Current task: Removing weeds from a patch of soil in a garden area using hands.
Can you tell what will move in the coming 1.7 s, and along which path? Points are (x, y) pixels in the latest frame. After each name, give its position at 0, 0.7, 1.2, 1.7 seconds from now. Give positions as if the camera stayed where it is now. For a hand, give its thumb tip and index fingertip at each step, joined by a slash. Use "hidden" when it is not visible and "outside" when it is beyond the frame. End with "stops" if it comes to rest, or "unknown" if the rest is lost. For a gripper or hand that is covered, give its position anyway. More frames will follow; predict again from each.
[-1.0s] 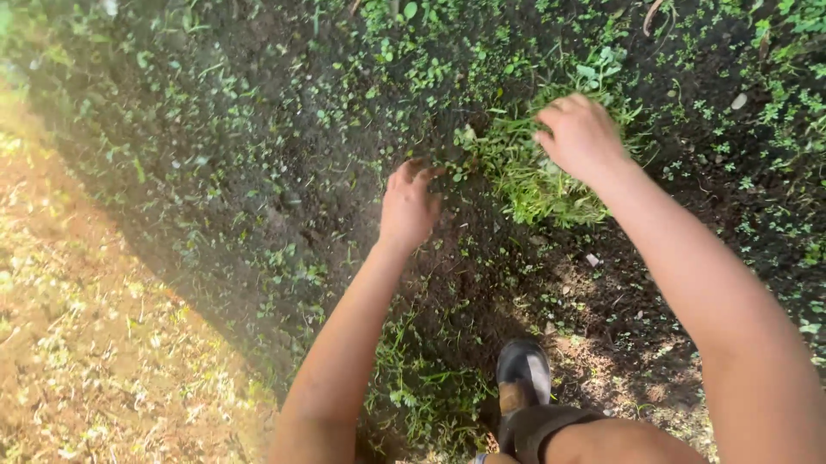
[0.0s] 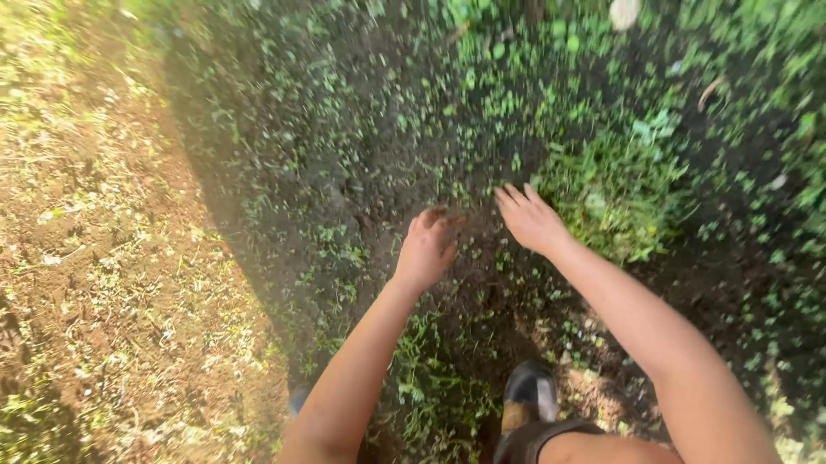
left hand: (452, 243)/(455, 216) (395, 264)/(394, 226) (427, 203)/(430, 188) (430, 178)/(433, 156)
right hand: (517, 216)/(502, 196) (520, 227)/(502, 185) (567, 222)/(563, 182) unknown

